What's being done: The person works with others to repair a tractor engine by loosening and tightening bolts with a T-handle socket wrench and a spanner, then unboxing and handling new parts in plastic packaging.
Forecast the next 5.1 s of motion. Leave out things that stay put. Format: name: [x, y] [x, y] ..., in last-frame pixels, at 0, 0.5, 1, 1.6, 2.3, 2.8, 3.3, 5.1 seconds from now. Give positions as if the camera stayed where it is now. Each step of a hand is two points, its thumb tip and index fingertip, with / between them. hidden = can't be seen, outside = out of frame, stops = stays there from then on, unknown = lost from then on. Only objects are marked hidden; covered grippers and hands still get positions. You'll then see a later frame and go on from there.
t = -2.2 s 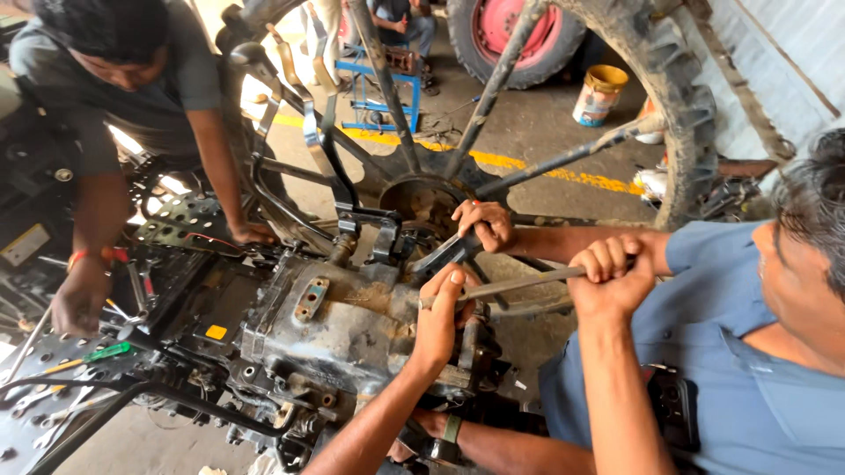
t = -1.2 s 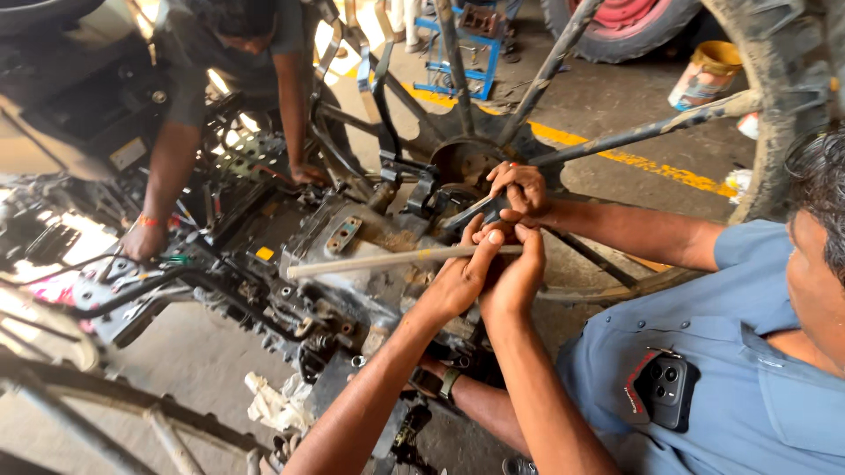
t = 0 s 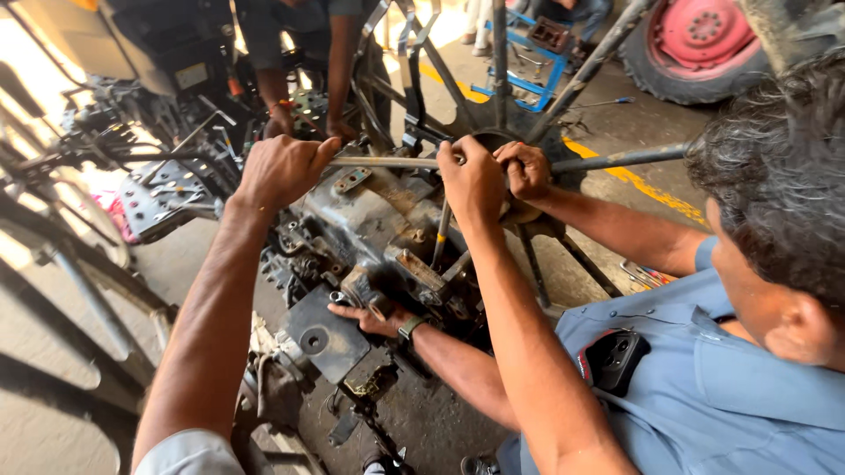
steel T-handle socket wrench: [436, 165] [427, 171] [411, 157] [431, 208] [431, 184] [433, 202] [454, 196] [469, 208]
left hand: [338, 142]/[321, 169] [318, 163]/[305, 181] [296, 152]/[286, 186] [406, 303]/[401, 300] [509, 252]/[481, 200] [451, 155]/[457, 144] [468, 141]/[448, 160] [384, 123]/[398, 126]
right hand: [448, 143]/[453, 155] [462, 138]/[445, 137] [459, 114]/[448, 124] [418, 130]/[409, 134] [427, 144]/[407, 165] [455, 164]/[431, 186] [474, 233]/[471, 218] [356, 208]/[375, 214]

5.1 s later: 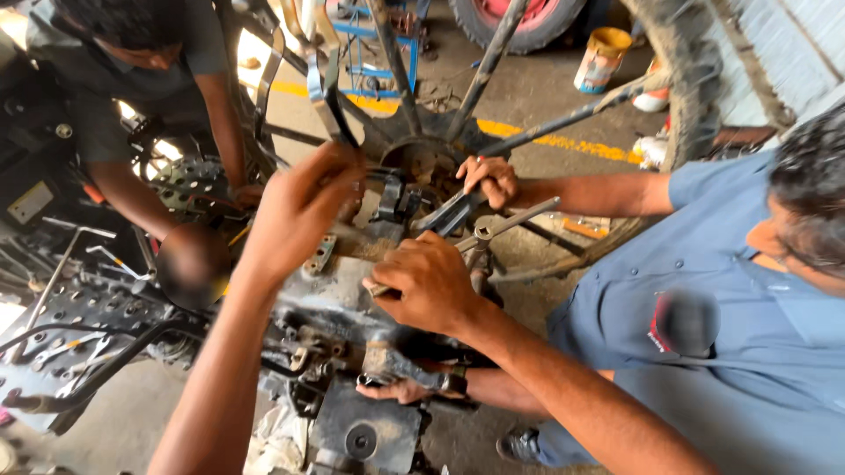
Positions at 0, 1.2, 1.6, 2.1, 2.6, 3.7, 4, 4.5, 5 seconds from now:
steel T-handle socket wrench: [479, 237] [463, 237] [459, 255] [469, 218] [462, 251] [465, 235] [453, 217] [466, 221] [449, 237]
left hand: [359, 193]/[373, 190] [466, 302]/[460, 296] [537, 234]/[547, 239] [435, 310]/[437, 303] [521, 240]/[535, 225] [486, 259]/[496, 266] [495, 194]/[522, 218] [439, 265]/[443, 256] [470, 240]/[472, 227]
right hand: [366, 290]/[389, 287] [475, 151]/[474, 174] [362, 217]/[382, 207] [341, 270]/[366, 269] [345, 298]/[367, 293] [413, 176]/[424, 179] [363, 270]/[370, 274] [361, 297]/[377, 293] [485, 294]/[482, 288]

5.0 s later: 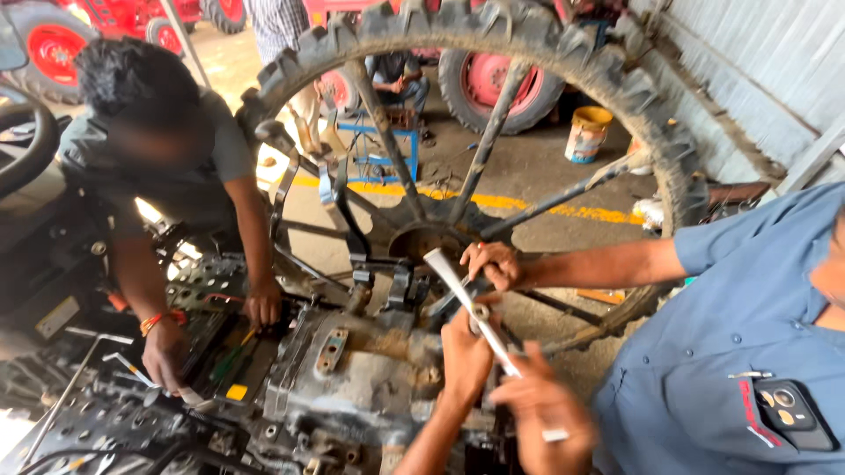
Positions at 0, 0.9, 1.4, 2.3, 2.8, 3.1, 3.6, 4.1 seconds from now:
steel T-handle socket wrench: [478, 317] [484, 318] [476, 301] [491, 309] [485, 318] [502, 328] [491, 321] [465, 287]
left hand: [499, 316]/[499, 302] [497, 325]/[504, 324] [498, 320]/[504, 315] [505, 321]/[479, 344] [506, 323]/[512, 324] [516, 327]/[525, 326] [509, 331]/[518, 324] [493, 309]/[502, 306]
right hand: [522, 381]/[518, 374] [418, 270]/[426, 270] [463, 395]/[453, 377] [407, 322]/[397, 325] [578, 290]/[569, 290] [430, 273]/[436, 271] [600, 310]/[584, 300] [395, 363]/[395, 368]

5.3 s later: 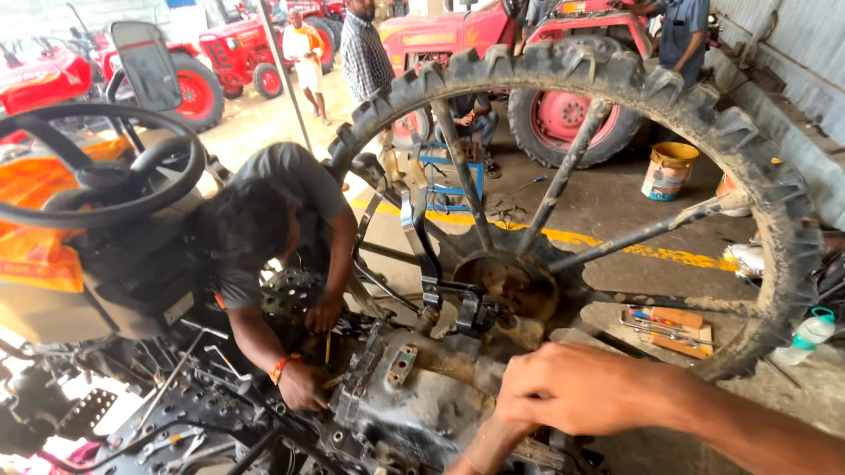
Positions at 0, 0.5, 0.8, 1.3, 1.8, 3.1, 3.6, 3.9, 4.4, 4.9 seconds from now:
steel T-handle socket wrench: hidden hidden [549, 335] [575, 361] hidden [566, 389] [565, 368] [538, 387] [569, 372] [577, 370]
left hand: [562, 371]/[554, 360] [573, 356]/[581, 349] [575, 357]/[571, 357] [591, 375]/[583, 364] [582, 370]/[581, 366] [581, 383]/[580, 394] [581, 380]/[583, 393] [584, 398]/[591, 388] [591, 409]/[588, 394] [538, 434]/[549, 425]
right hand: [519, 413]/[523, 415] [508, 407]/[491, 386] [556, 287]/[572, 311] [513, 318]/[507, 319] [539, 374]/[554, 385] [546, 381]/[582, 405] [558, 382]/[581, 399] [529, 363]/[528, 367] [556, 395]/[579, 385] [594, 390]/[584, 376]

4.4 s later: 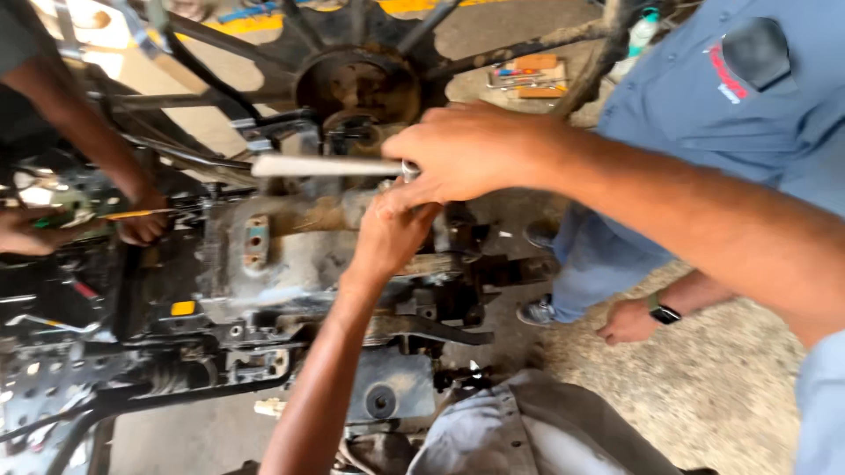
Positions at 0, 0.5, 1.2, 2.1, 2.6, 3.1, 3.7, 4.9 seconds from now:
steel T-handle socket wrench: [407, 169] [412, 164] [440, 105] [442, 97] [421, 106] [412, 103] [411, 97] [315, 212]
long brass-coloured bolt: hidden hidden hidden [323, 230] hidden hidden [342, 236] [298, 453]
left hand: [443, 198]/[438, 182] [410, 235]/[419, 221] [414, 245]/[412, 245] [276, 253]/[276, 234] [411, 235]/[409, 231] [406, 225]/[407, 219] [302, 229]/[311, 234] [249, 452]/[258, 409]
right hand: [388, 207]/[416, 181] [434, 180]/[423, 168] [448, 124]/[439, 105] [451, 115]/[449, 99] [432, 134]/[422, 106] [414, 129]/[410, 94] [404, 126]/[393, 78] [416, 186]/[442, 268]

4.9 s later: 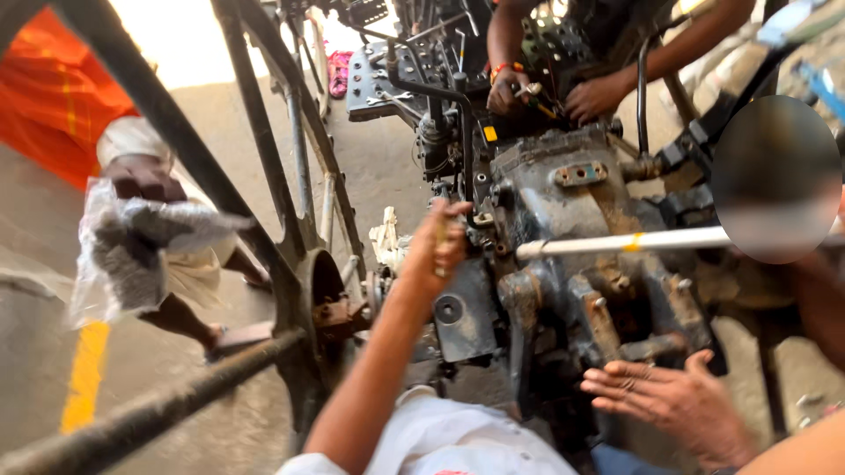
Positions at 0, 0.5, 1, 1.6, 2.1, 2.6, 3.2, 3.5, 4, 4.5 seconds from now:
steel T-handle socket wrench: [673, 240] [657, 187] [705, 90] outside outside outside outside outside [659, 39] [677, 76]
long brass-coloured bolt: [441, 237] [407, 229] [410, 127] [413, 50] [429, 59] hidden hidden hidden hidden hidden
left hand: [448, 201]/[475, 204] [399, 200]/[413, 197] [418, 124]/[415, 127] [420, 53]/[418, 49] [432, 65]/[432, 56] [432, 74]/[431, 68] [422, 67]/[419, 65] [420, 74]/[413, 65] [370, 64]/[375, 69] [281, 131]/[277, 157]
right hand: [721, 346]/[621, 371] [717, 323]/[621, 346] [645, 256]/[594, 253] outside outside outside outside outside [658, 106]/[643, 111] [645, 213]/[622, 207]

